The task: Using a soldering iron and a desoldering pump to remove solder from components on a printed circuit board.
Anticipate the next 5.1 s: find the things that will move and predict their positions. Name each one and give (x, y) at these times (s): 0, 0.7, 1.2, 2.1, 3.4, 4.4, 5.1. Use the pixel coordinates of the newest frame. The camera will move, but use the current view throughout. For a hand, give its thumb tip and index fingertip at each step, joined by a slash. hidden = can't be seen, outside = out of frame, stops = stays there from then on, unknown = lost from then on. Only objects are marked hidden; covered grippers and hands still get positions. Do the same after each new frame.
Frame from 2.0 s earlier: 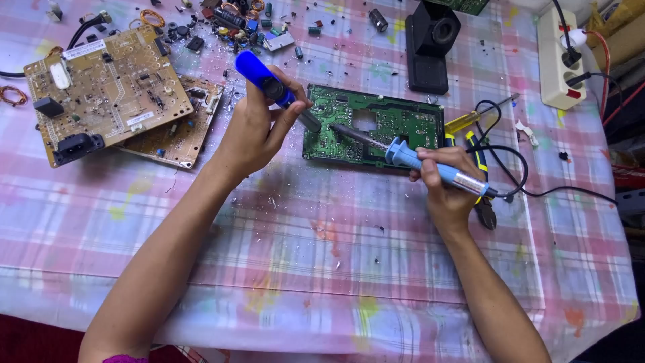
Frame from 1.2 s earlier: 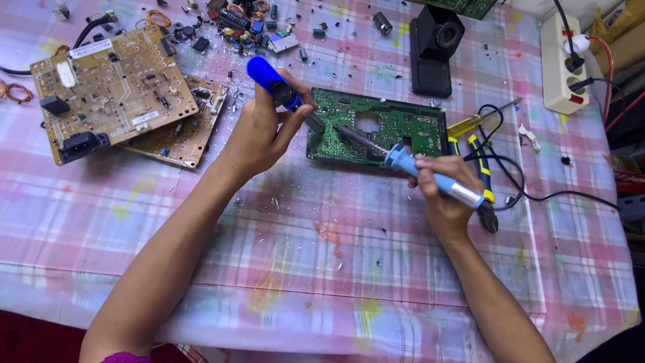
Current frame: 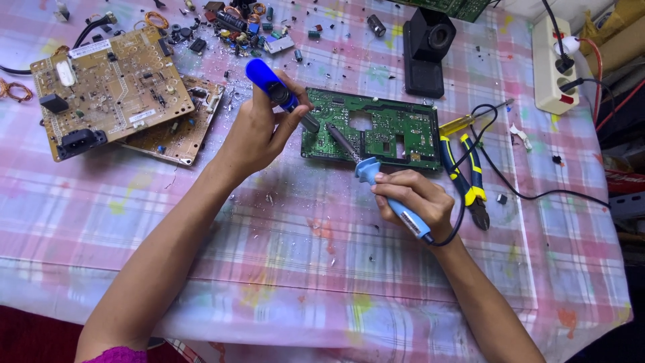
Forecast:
light blue soldering iron: (376, 178) (396, 161) (388, 169) (432, 152) (385, 179) (419, 100) (417, 116)
dark blue desoldering pump: (285, 98) (285, 100) (286, 100) (290, 101) (280, 104) (272, 100) (279, 108)
right hand: (377, 194)/(375, 192) (410, 166)/(407, 165) (401, 166)/(400, 176) (455, 142)/(447, 149) (388, 194)/(391, 190) (431, 82)/(440, 76) (443, 97)/(436, 105)

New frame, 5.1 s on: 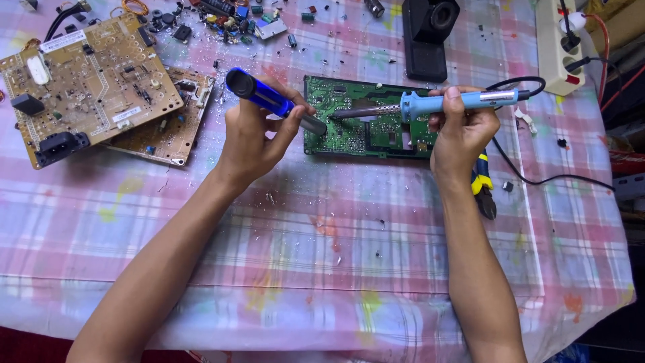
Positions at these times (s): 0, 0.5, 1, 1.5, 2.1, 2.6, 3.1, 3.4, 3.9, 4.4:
light blue soldering iron: (424, 105) (426, 104) (427, 104) (420, 107) (418, 128) (428, 126) (416, 142) (407, 162) (417, 147) (409, 157)
right hand: (453, 84)/(444, 92) (449, 84)/(441, 94) (451, 86)/(442, 91) (440, 95)/(435, 95) (438, 124)/(435, 122) (447, 121)/(444, 117) (426, 145)/(429, 142) (414, 173)/(415, 170) (434, 144)/(429, 146) (418, 163)/(419, 160)

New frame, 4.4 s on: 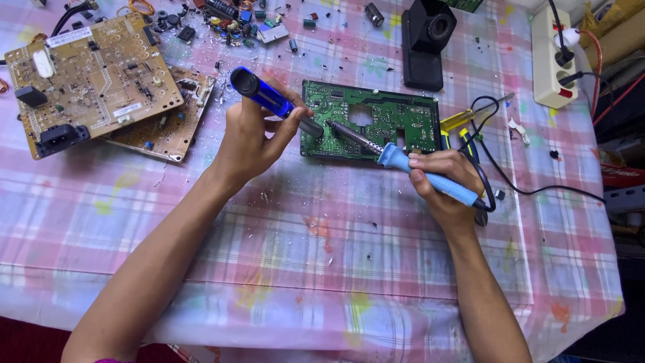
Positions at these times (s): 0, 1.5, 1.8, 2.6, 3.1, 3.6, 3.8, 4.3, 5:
light blue soldering iron: (401, 161) (416, 149) (413, 149) (414, 148) (414, 148) (414, 147) (414, 145) (402, 84) (375, 67)
dark blue desoldering pump: (277, 103) (280, 105) (280, 106) (281, 107) (280, 108) (280, 107) (280, 107) (279, 111) (280, 116)
left hand: (302, 110)/(286, 89) (305, 113)/(289, 93) (307, 113)/(289, 94) (307, 113)/(289, 93) (307, 113)/(289, 92) (305, 113)/(289, 92) (305, 113)/(289, 92) (306, 119)/(293, 104) (304, 121)/(295, 109)
right hand: (409, 167)/(411, 165) (437, 144)/(432, 146) (432, 146)/(427, 147) (434, 143)/(430, 144) (434, 144)/(430, 145) (433, 142)/(429, 144) (431, 140)/(428, 144) (402, 67)/(408, 71) (367, 59)/(375, 50)

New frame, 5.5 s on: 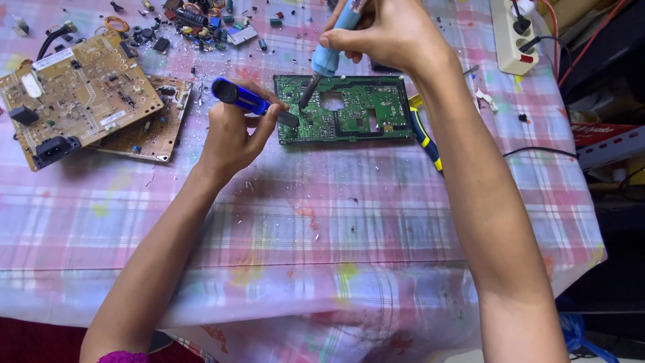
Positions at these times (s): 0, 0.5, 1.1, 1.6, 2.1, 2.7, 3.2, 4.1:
light blue soldering iron: (331, 49) (319, 48) (332, 48) (396, 75) (410, 86) (408, 84) (390, 93) (377, 100)
dark blue desoldering pump: (255, 104) (261, 106) (258, 111) (251, 106) (220, 92) (216, 81) (219, 85) (244, 101)
green circuit board: (344, 109) (344, 109) (344, 109) (344, 109) (344, 109) (344, 81) (335, 100) (329, 99)
left hand: (278, 109)/(266, 96) (282, 112)/(271, 98) (281, 114)/(268, 98) (277, 105)/(260, 97) (248, 90)/(228, 80) (237, 77)/(220, 71) (239, 80)/(223, 73) (269, 105)/(254, 92)
right hand: (322, 41)/(332, 37) (307, 35)/(318, 33) (324, 32)/(337, 25) (406, 57)/(406, 67) (428, 71)/(426, 79) (429, 73)/(424, 82) (408, 79)/(405, 85) (395, 79)/(392, 90)

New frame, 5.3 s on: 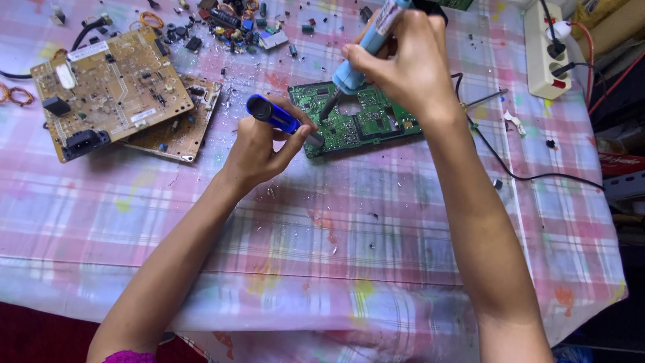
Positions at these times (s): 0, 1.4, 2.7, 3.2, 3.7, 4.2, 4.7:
light blue soldering iron: (358, 65) (409, 106) (410, 106) (430, 100) (431, 104) (440, 106) (411, 103)
dark blue desoldering pump: (285, 122) (270, 105) (273, 106) (263, 100) (263, 94) (266, 96) (271, 102)
left hand: (308, 128)/(301, 115) (292, 104)/(278, 96) (299, 109)/(281, 97) (289, 101)/(273, 90) (281, 94)/(268, 82) (287, 97)/(270, 85) (291, 104)/(277, 90)
right hand: (343, 43)/(355, 57) (433, 85)/(422, 93) (432, 87)/(423, 96) (453, 84)/(443, 94) (453, 82)/(444, 95) (466, 82)/(458, 94) (437, 87)/(426, 96)

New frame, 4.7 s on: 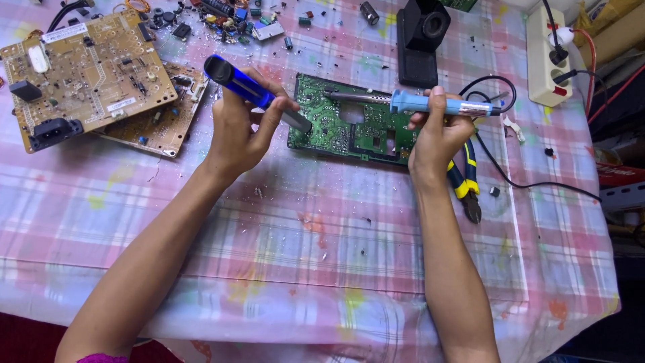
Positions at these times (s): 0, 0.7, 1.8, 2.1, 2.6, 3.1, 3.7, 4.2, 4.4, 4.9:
light blue soldering iron: (410, 103) (408, 103) (409, 104) (406, 101) (398, 123) (396, 123) (395, 123) (404, 117) stops
dark blue desoldering pump: (259, 95) (260, 94) (259, 94) (258, 92) (254, 88) (191, 78) (219, 66) (237, 76) (226, 63) (273, 95)
left hand: (281, 98)/(266, 82) (284, 100)/(269, 82) (285, 99)/(269, 83) (283, 94)/(269, 82) (280, 90)/(261, 74) (170, 87)/(208, 90) (217, 76)/(189, 69) (257, 72)/(248, 64) (255, 67)/(230, 34) (293, 103)/(278, 81)
right hand: (438, 87)/(426, 96) (430, 90)/(421, 98) (430, 91)/(424, 98) (419, 90)/(418, 97) (406, 121)/(407, 121) (408, 122)/(408, 122) (398, 136)/(408, 123) (421, 114)/(418, 118) (424, 111)/(421, 110) (420, 110)/(418, 108)

